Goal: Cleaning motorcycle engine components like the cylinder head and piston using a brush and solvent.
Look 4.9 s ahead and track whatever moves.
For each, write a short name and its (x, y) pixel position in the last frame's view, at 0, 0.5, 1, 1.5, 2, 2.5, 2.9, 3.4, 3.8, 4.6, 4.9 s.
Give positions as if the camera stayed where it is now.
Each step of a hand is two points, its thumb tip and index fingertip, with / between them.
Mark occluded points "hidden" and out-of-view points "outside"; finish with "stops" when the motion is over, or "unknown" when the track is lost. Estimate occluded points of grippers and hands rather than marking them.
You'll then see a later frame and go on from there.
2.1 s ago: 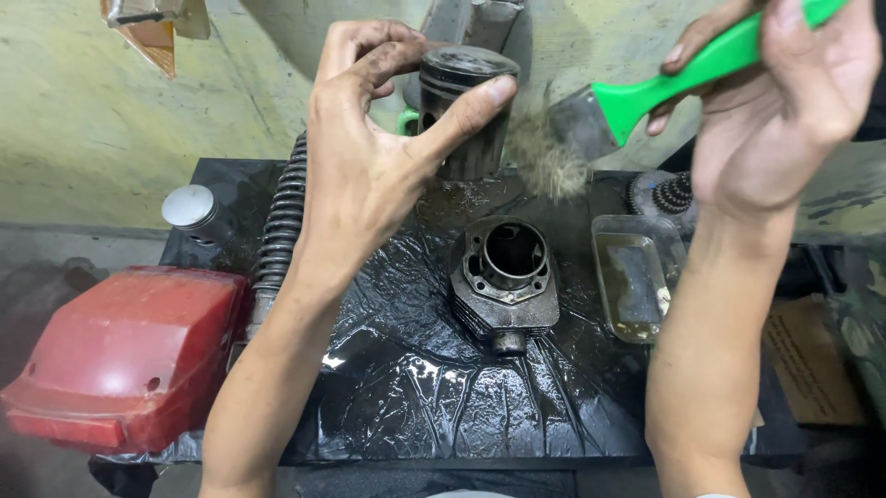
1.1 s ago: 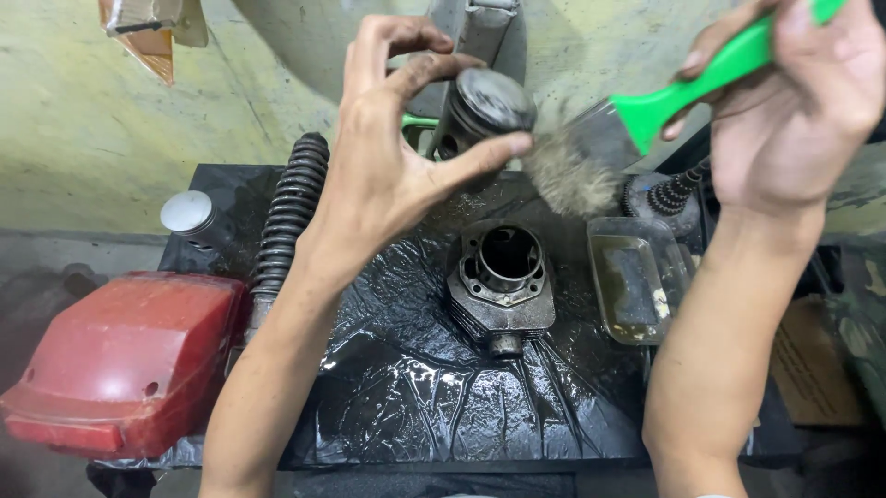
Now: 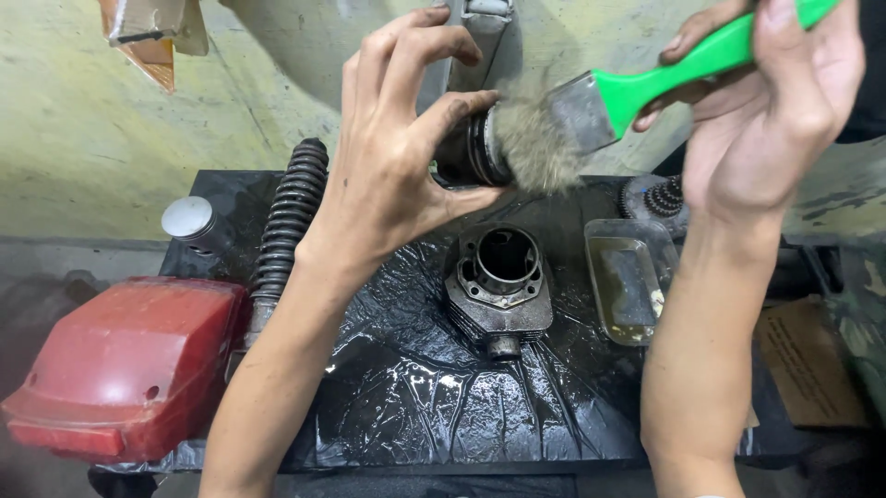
green-handled paintbrush: (648, 90) (663, 75) (643, 94) (644, 82) (649, 77) (646, 82) (641, 86) (651, 79) (654, 79) (637, 91) (640, 90)
left hand: (531, 177)/(490, 97) (531, 170)/(484, 88) (497, 167)/(482, 88) (515, 163)/(474, 80) (515, 158)/(477, 82) (506, 162)/(475, 83) (490, 162)/(476, 82) (522, 165)/(476, 79) (532, 168)/(475, 85) (492, 171)/(472, 83) (489, 166)/(475, 82)
right hand: (767, 1)/outside outside (766, 2)/(751, 1) (772, 0)/outside (779, 1)/outside (775, 2)/outside (769, 1)/outside outside outside (767, 4)/(756, 4) (768, 4)/(757, 2)

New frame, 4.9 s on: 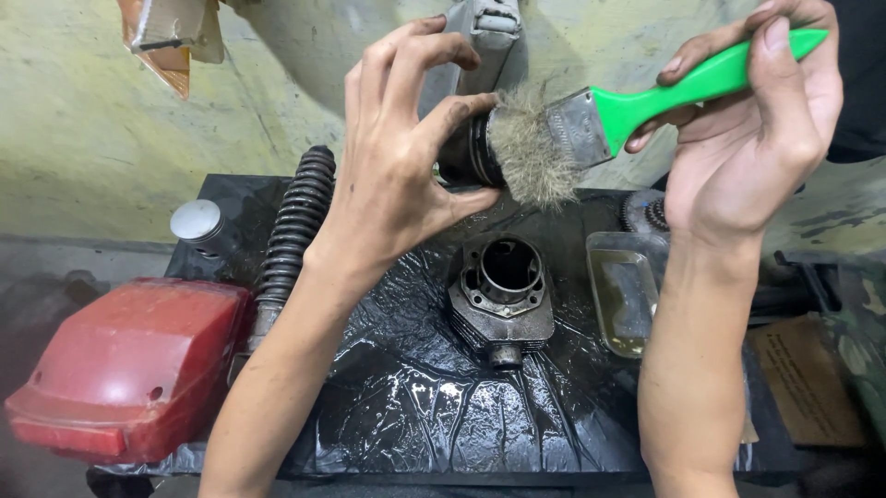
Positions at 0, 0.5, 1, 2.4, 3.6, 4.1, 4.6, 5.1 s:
green-handled paintbrush: (645, 107) (643, 107) (653, 101) (662, 96) (648, 102) (653, 94) (637, 99) (651, 91)
left hand: (496, 177)/(486, 96) (491, 179)/(484, 98) (501, 177)/(488, 97) (504, 177)/(477, 90) (504, 184)/(482, 93) (523, 171)/(479, 95) (503, 179)/(487, 100) (513, 171)/(470, 86)
right hand: (769, 29)/(759, 26) (773, 29)/(762, 27) (781, 24)/(767, 20) (792, 22)/(784, 13) (768, 22)/(764, 19) (776, 25)/(767, 23) (743, 29)/(729, 25) (757, 26)/(764, 22)

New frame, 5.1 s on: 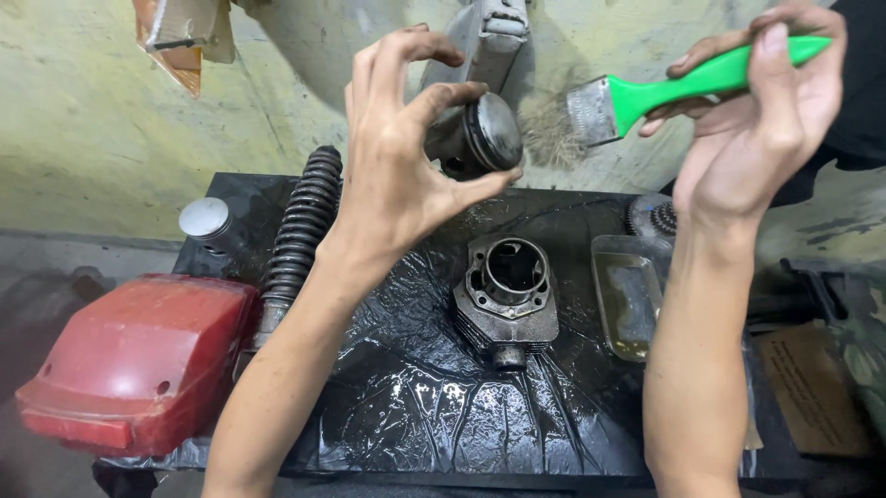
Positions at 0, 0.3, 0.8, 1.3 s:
dark metal piston: (478, 136) (465, 122) (447, 108) (455, 141)
green-handled paintbrush: (658, 94) (645, 92) (646, 86) (634, 115)
left hand: (519, 172)/(477, 88) (496, 136)/(451, 77) (457, 83)/(442, 62) (489, 141)/(433, 94)
right hand: (765, 30)/(771, 26) (754, 35)/(741, 36) (761, 37)/(747, 28) (740, 39)/(746, 31)

